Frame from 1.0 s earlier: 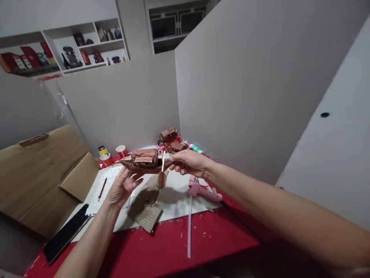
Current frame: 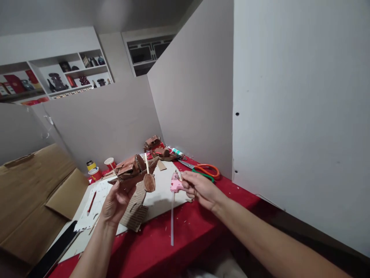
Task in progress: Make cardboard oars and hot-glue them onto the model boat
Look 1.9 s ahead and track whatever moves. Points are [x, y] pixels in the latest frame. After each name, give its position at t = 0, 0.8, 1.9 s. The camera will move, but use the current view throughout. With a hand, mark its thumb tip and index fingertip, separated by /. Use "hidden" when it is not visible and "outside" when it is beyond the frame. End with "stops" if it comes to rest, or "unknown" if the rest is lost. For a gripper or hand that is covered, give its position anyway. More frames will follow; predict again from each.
right hand: [178, 171]/[182, 180] [178, 189]/[175, 184] [181, 277]/[172, 262]

